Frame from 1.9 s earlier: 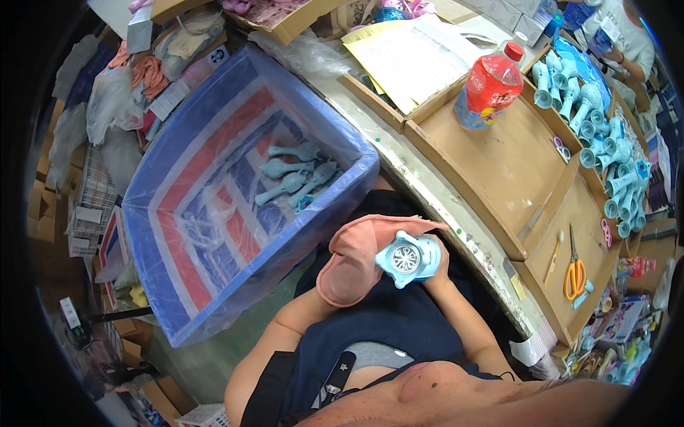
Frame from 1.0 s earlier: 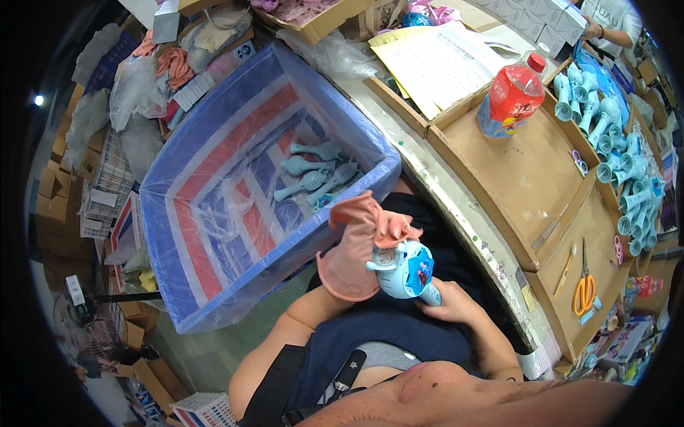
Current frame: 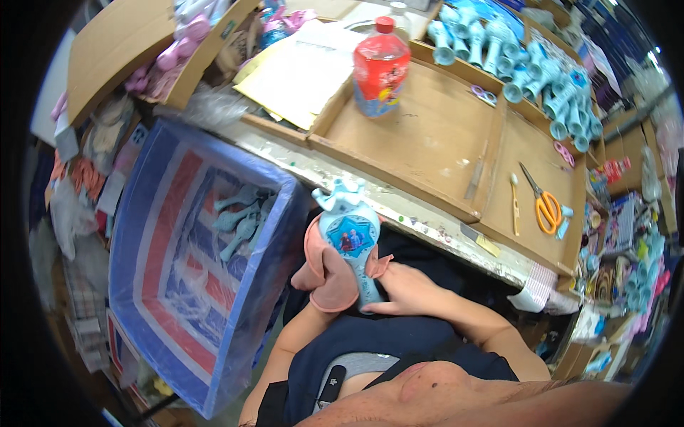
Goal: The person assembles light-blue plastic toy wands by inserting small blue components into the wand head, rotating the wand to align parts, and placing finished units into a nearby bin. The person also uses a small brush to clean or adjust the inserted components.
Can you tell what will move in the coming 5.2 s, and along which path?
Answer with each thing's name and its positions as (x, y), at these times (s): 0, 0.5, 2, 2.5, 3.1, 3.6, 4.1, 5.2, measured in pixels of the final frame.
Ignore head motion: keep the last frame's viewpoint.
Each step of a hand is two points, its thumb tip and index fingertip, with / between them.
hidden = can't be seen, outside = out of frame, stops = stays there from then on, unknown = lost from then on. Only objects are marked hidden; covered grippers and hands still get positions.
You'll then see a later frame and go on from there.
light-blue toy wand with crown: (354, 248) (410, 243) (409, 246) (398, 238) (406, 212) (412, 212) (408, 200) (405, 201)
pink cloth: (327, 271) (381, 248) (375, 251) (362, 256) (373, 275) (374, 273) (363, 266) (372, 269)
small blade with yellowish handle: (480, 240) (469, 260) (474, 236) (478, 244) stops
left hand: (322, 232)/(378, 223) (394, 212)/(431, 245) (383, 209)/(434, 248) (399, 215)/(410, 221) (411, 265)/(416, 253) (400, 241)/(409, 276) (409, 254)/(406, 256) (373, 225)/(417, 261)
right hand: (368, 304)/(368, 270) (467, 268)/(472, 258) (471, 240)/(482, 234) (397, 219)/(422, 177) (420, 175)/(418, 147) (453, 172)/(418, 144) (418, 197)/(425, 173) (430, 199)/(394, 189)

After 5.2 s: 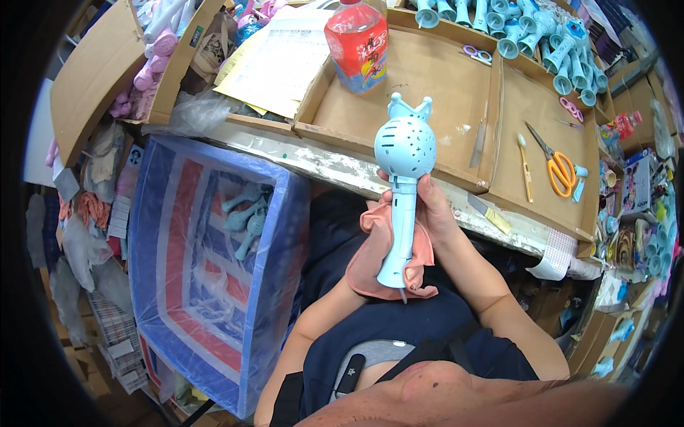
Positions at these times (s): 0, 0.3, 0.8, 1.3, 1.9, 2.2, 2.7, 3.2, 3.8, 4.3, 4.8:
light-blue toy wand with crown: (404, 179) (403, 180) (392, 215) (379, 231) (378, 235) (367, 233) (370, 237) (367, 235) (380, 253) (384, 246) (383, 248)
pink cloth: (376, 256) (373, 257) (346, 244) (330, 243) (329, 238) (326, 241) (323, 239) (321, 237) (311, 219) (315, 225) (316, 226)
left hand: (373, 209)/(424, 243) (422, 241)/(425, 245) (315, 198)/(385, 195) (303, 191)/(364, 175) (318, 184)/(373, 177) (301, 192)/(364, 178) (308, 188)/(343, 185) (301, 185)/(354, 188) (330, 189)/(353, 206) (307, 192)/(338, 201) (303, 197)/(323, 202)
right hand: (430, 174)/(391, 168) (424, 179)/(387, 190) (405, 227)/(389, 224) (397, 231)/(381, 250) (399, 224)/(384, 266) (382, 228)/(374, 256) (393, 227)/(381, 268) (371, 264)/(369, 250) (409, 235)/(408, 278) (414, 232)/(408, 275) (410, 250)/(403, 275)

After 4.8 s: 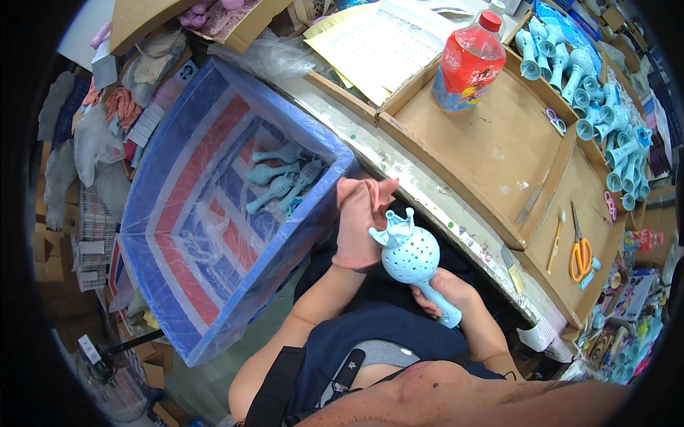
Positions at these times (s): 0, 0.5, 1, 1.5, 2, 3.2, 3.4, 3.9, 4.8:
light-blue toy wand with crown: (415, 265) (421, 256) (435, 242) (451, 253) (445, 255) (425, 260) (400, 228) (580, 161) hidden
pink cloth: (360, 219) (364, 251) (395, 253) (413, 263) (408, 267) (386, 258) (370, 255) (374, 236) (196, 241)
small blade with yellowish handle: (513, 271) (513, 271) (513, 271) (514, 288) (509, 239) (517, 269) stops
left hand: (358, 185)/(377, 199) (382, 206)/(421, 196) (441, 251)/(446, 249) (436, 247)/(448, 263) (436, 260)/(445, 262) (416, 266)/(426, 234) (416, 246)/(412, 225) (385, 221)/(397, 200) (206, 234)/(190, 225)
right hand: (437, 275)/(417, 294) (419, 282)/(412, 271) (437, 278)/(443, 273) (507, 288)/(514, 283) (502, 240)/(510, 240) (477, 271)/(472, 234) (457, 243)/(448, 224) (545, 208)/(553, 192) (472, 118)/(461, 110)

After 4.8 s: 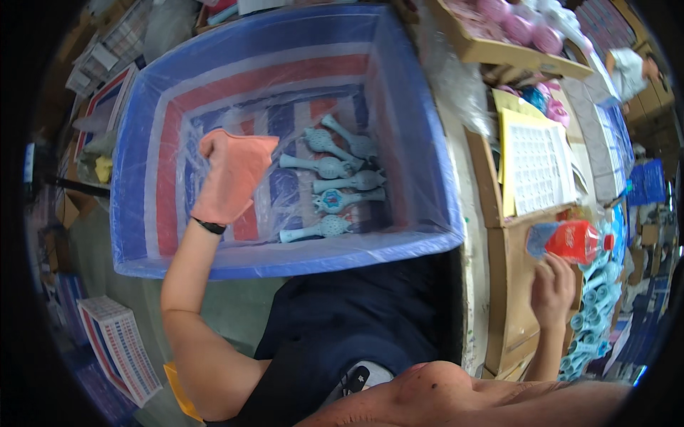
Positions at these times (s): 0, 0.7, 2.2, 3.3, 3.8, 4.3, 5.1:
light-blue toy wand with crown: (320, 228) hidden (350, 294) (396, 261) (399, 245) (447, 309) (468, 317)
pink cloth: (232, 174) (226, 200) (303, 285) (376, 278) (375, 276) (419, 324) (408, 346)
left hand: (248, 174)/(241, 153) (244, 193)/(237, 193) (340, 265)/(372, 270) (396, 256)/(419, 254) (356, 240)/(426, 259) (455, 335)/(446, 329) (441, 352)/(423, 358)
right hand: (541, 274)/(542, 266) (366, 216)/(368, 202) (343, 342)/(347, 328) (360, 315)/(362, 306) (395, 314)/(377, 307) (492, 307)/(482, 273) (519, 319)/(503, 276)

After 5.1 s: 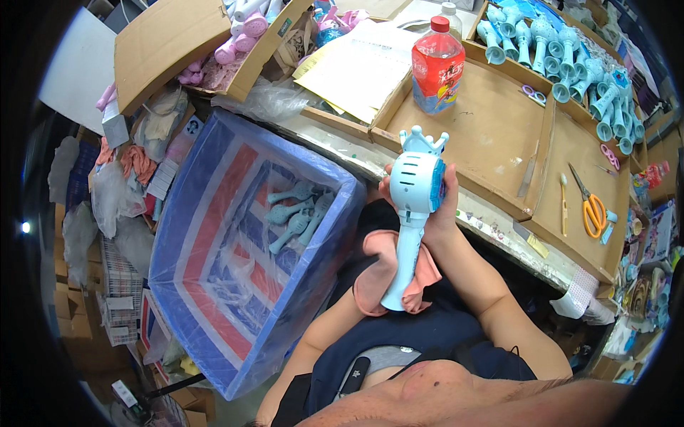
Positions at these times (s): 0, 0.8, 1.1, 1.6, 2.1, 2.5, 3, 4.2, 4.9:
light-blue toy wand with crown: (414, 209) (418, 209) (418, 203) (388, 240) (412, 262) (411, 264) (413, 261) (412, 258) (410, 289)
pink cloth: (385, 273) (383, 272) (386, 265) (352, 247) (350, 248) (360, 245) (356, 258) (363, 268) (364, 251)
left hand: (418, 254)/(417, 272) (421, 260)/(421, 250) (427, 257)/(430, 262) (338, 200)/(386, 195) (382, 225)/(396, 217) (381, 220)/(384, 225) (392, 234)/(416, 225) (368, 236)/(398, 220) (409, 242)/(416, 252)
right hand: (454, 163)/(401, 156) (451, 199)/(392, 196) (434, 205)/(392, 203) (390, 257)/(393, 262) (415, 285)/(424, 278) (412, 288)/(431, 272) (409, 270)/(409, 247) (409, 260)/(412, 241) (423, 313)/(414, 302)

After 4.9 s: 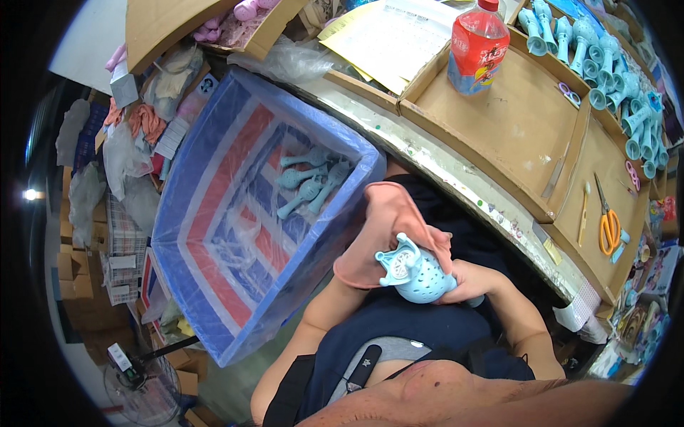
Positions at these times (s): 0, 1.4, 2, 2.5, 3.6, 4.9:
light-blue toy wand with crown: (421, 276) (475, 227) (480, 226) (481, 227) (481, 226) (485, 232)
pink cloth: (379, 233) (446, 224) (452, 224) (453, 226) (450, 225) (451, 233)
small blade with yellowish handle: (547, 244) (535, 257) (553, 202) (550, 197) (563, 195) (553, 203)
left hand: (430, 230)/(434, 240) (460, 180)/(490, 219) (467, 184)/(491, 219) (475, 186)/(494, 223) (466, 180)/(492, 226) (477, 200)/(486, 226)
right hand: (430, 302)/(422, 289) (526, 274)/(538, 263) (535, 206)/(541, 207) (537, 204)/(543, 205) (549, 206)/(553, 206) (531, 203)/(542, 203)

